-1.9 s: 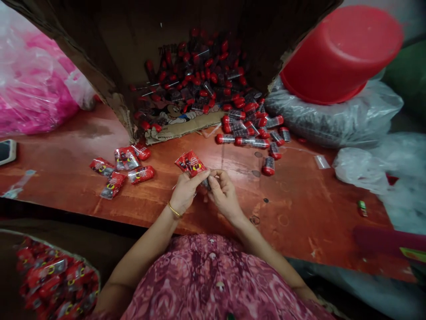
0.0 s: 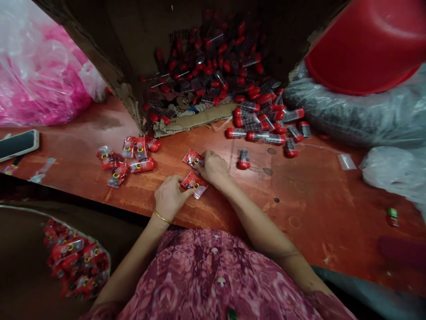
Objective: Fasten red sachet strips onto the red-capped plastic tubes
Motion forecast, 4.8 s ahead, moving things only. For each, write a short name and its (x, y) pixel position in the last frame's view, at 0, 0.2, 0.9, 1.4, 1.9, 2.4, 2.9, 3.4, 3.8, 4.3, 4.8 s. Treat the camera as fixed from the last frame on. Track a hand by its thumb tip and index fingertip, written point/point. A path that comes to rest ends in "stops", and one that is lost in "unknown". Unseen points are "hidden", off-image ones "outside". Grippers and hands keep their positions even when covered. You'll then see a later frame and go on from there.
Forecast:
red-capped plastic tube: (244, 159) (244, 159) (244, 159) (244, 159) (244, 159) (244, 159) (244, 159) (244, 159) (244, 159) (242, 163) (246, 186)
red printed sachet: (194, 184) (193, 183) (209, 157) (204, 159) (202, 161) (207, 157) (221, 156) (232, 152) (218, 159) (220, 164) (223, 166)
stack of red sachets: (194, 160) (192, 160) (203, 160) (201, 160) (203, 165) (204, 168) (206, 160) (217, 165) (204, 159) stops
left hand: (193, 189)/(183, 183) (193, 188)/(183, 184) (204, 168)/(196, 163) (198, 168)/(197, 152) (204, 166)/(198, 156) (203, 156)/(201, 159) (212, 160)/(210, 165) (213, 157)/(212, 150) (220, 158)/(216, 162) (215, 158)/(212, 164) (220, 163)/(215, 167)
right hand: (196, 164)/(203, 157) (196, 165)/(201, 157) (213, 161)/(214, 162) (204, 166)/(210, 156) (209, 160)/(208, 160) (211, 161)/(211, 155) (226, 156)/(225, 171) (236, 152)/(234, 167) (224, 159)/(217, 171) (249, 161)/(238, 156) (252, 187)/(242, 189)

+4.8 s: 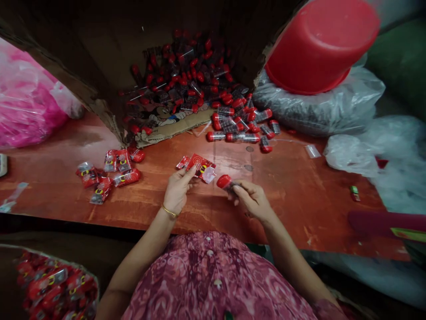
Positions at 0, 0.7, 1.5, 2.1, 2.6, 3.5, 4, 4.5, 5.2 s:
red-capped plastic tube: (228, 185) (219, 192) (217, 194) (210, 182) (200, 173) (115, 166) stops
red printed sachet: (203, 169) (209, 177) (204, 178) (202, 172) (193, 169) (113, 167) stops
red-capped plastic tube: (216, 136) (216, 136) (216, 136) (216, 136) (216, 136) (214, 142) (229, 162) stops
red printed sachet: hidden hidden hidden hidden hidden (205, 174) (206, 172) (193, 162) (216, 160)
stack of red sachets: (184, 164) (184, 164) (184, 164) (184, 164) (184, 164) (184, 164) (192, 168) (191, 171) (189, 166)
left hand: (201, 166)/(198, 171) (210, 175)/(208, 176) (205, 174)/(205, 174) (212, 180)/(208, 178) (202, 171)/(203, 176) (131, 158)/(150, 157) (199, 169)/(199, 170) (193, 163)/(193, 162) (195, 157)/(195, 161)
right hand: (233, 185)/(226, 188) (220, 188)/(221, 200) (220, 189)/(221, 203) (217, 181)/(213, 191) (205, 176)/(206, 180) (216, 146)/(211, 139) (224, 170)/(223, 163) (200, 163)/(199, 170) (214, 157)/(213, 168)

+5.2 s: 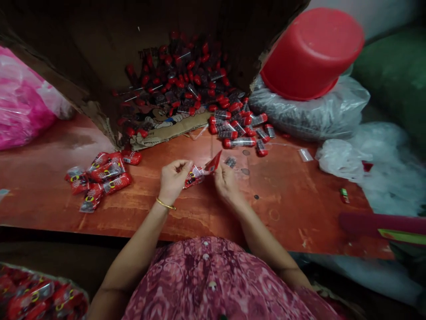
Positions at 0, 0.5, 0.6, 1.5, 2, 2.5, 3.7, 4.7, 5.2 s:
red-capped plastic tube: (228, 164) (228, 164) (228, 164) (216, 195) (208, 192) (201, 178) (118, 181) (137, 174) (143, 176)
red printed sachet: (214, 164) (196, 163) (194, 169) (195, 175) (198, 179) (192, 170) (117, 180) (134, 174) (140, 175)
stack of red sachets: (194, 176) (194, 176) (194, 176) (194, 176) (194, 176) (194, 176) (186, 181) (184, 172) (184, 172)
heap of red-capped tubes: (184, 84) (184, 84) (184, 84) (184, 84) (184, 84) (184, 84) (184, 84) (178, 89) (187, 93)
left hand: (193, 162)/(193, 165) (202, 167)/(201, 171) (196, 166)/(195, 169) (198, 170)/(198, 176) (202, 178)/(201, 182) (202, 179)/(201, 178) (105, 181)/(120, 174) (144, 173)/(149, 182) (149, 146)/(146, 138)
right hand: (213, 161)/(212, 172) (206, 170)/(201, 176) (215, 169)/(208, 170) (216, 197)/(213, 199) (207, 195)/(206, 195) (205, 184)/(203, 188) (186, 188)/(185, 169) (135, 134)/(131, 127) (154, 111)/(154, 107)

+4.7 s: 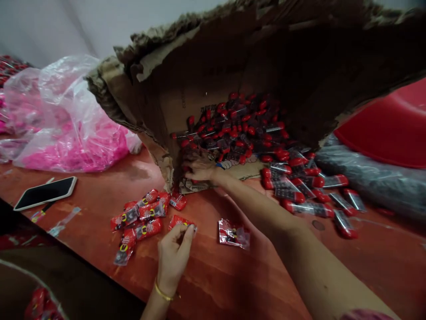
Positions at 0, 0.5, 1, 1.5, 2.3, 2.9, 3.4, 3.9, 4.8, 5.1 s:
red printed sachet: (234, 234) (234, 234) (234, 234) (234, 234) (234, 234) (243, 232) (238, 228) (240, 231) (286, 261) (282, 262)
stack of red sachets: (232, 235) (232, 235) (232, 235) (232, 235) (232, 235) (241, 233) (235, 227) (237, 230) (231, 226) (231, 226)
heap of red-capped tubes: (233, 138) (241, 141) (242, 138) (249, 141) (265, 149) (263, 145) stops
left hand: (192, 228)/(192, 237) (199, 194)/(196, 183) (194, 194)/(194, 185) (200, 194)/(195, 185) (194, 193)/(198, 183) (237, 238)/(243, 225) (240, 229)/(234, 219) (238, 223)/(237, 221) (307, 288)/(289, 267) (300, 278)/(281, 268)
right hand: (185, 175)/(182, 167) (207, 156)/(206, 152) (174, 144)/(174, 136) (222, 161)/(217, 151) (245, 194)/(238, 188) (269, 250)/(260, 236) (260, 249)/(251, 237) (266, 248)/(256, 241) (300, 262)/(288, 271) (293, 266)/(278, 266)

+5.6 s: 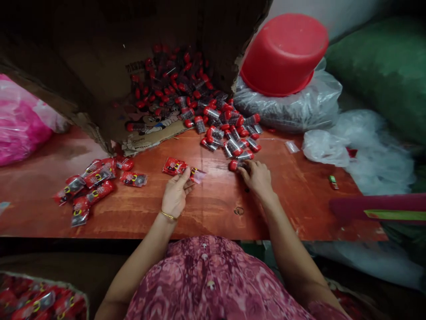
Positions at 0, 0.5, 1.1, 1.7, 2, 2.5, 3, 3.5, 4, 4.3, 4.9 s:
red-capped plastic tube: (238, 165) (216, 190) (202, 181) (191, 178) (185, 179) (183, 178) (182, 183) (173, 196) (162, 201) (151, 202) (145, 203)
red printed sachet: (194, 175) (196, 178) (190, 173) (186, 170) (182, 173) (180, 173) (183, 180) (175, 192) (165, 198) (153, 199) (147, 201)
left hand: (192, 167)/(190, 172) (195, 171)/(193, 175) (200, 176)/(195, 175) (192, 171)/(195, 178) (190, 173)/(194, 181) (189, 174)/(193, 188) (191, 180)/(195, 194) (183, 195)/(188, 200) (176, 202)/(181, 214) (161, 201)/(171, 213) (157, 205)/(162, 217)
right hand: (239, 167)/(243, 164) (214, 195)/(214, 194) (203, 186)/(201, 187) (197, 184)/(197, 186) (196, 185)/(198, 188) (193, 186)/(195, 190) (190, 191)/(194, 195) (179, 214)/(189, 197) (169, 217)/(188, 212) (160, 218)/(174, 210) (157, 217)/(152, 201)

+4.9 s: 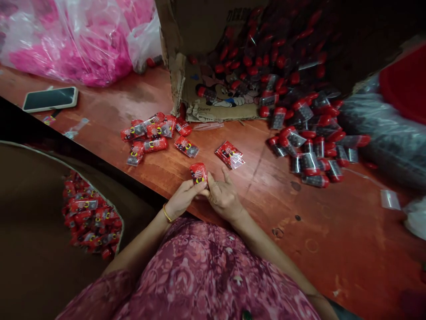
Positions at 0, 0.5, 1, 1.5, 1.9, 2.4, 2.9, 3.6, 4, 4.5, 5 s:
red-capped plastic tube: (187, 148) (187, 148) (185, 149) (197, 158) (198, 159) (188, 144) stops
red printed sachet: (185, 146) (185, 146) (183, 148) (195, 155) (197, 156) (188, 142) stops
red-capped plastic tube: (200, 176) (182, 171) (165, 151) (174, 148) stops
red printed sachet: (199, 173) (181, 168) (165, 150) (174, 146) stops
stack of red sachets: (230, 156) (230, 156) (230, 156) (230, 156) (230, 156) (230, 156) (237, 154) (232, 157) (238, 153) stops
red printed sachet: hidden hidden hidden hidden hidden hidden (237, 156) (233, 160) (251, 149) (247, 172) (252, 173)
red-capped plastic tube: hidden hidden hidden hidden hidden (287, 143) (281, 147) (273, 167) (285, 170) stops
left hand: (209, 184)/(205, 196) (194, 175)/(195, 178) (168, 158)/(154, 154) (202, 154)/(201, 159) (205, 160)/(203, 164) (196, 144)/(189, 152) (232, 151)/(227, 141) (233, 155)/(235, 149) (247, 159)/(243, 148) (258, 175)/(249, 177) (259, 167)/(249, 170)
right hand: (199, 192)/(198, 174) (197, 187)/(202, 166) (187, 157)/(189, 145) (197, 172)/(201, 153) (201, 172)/(199, 161) (243, 148)/(244, 143) (274, 158)/(272, 150) (265, 166)/(261, 161) (261, 157)/(254, 161) (258, 175)/(250, 184) (273, 173)/(257, 178)

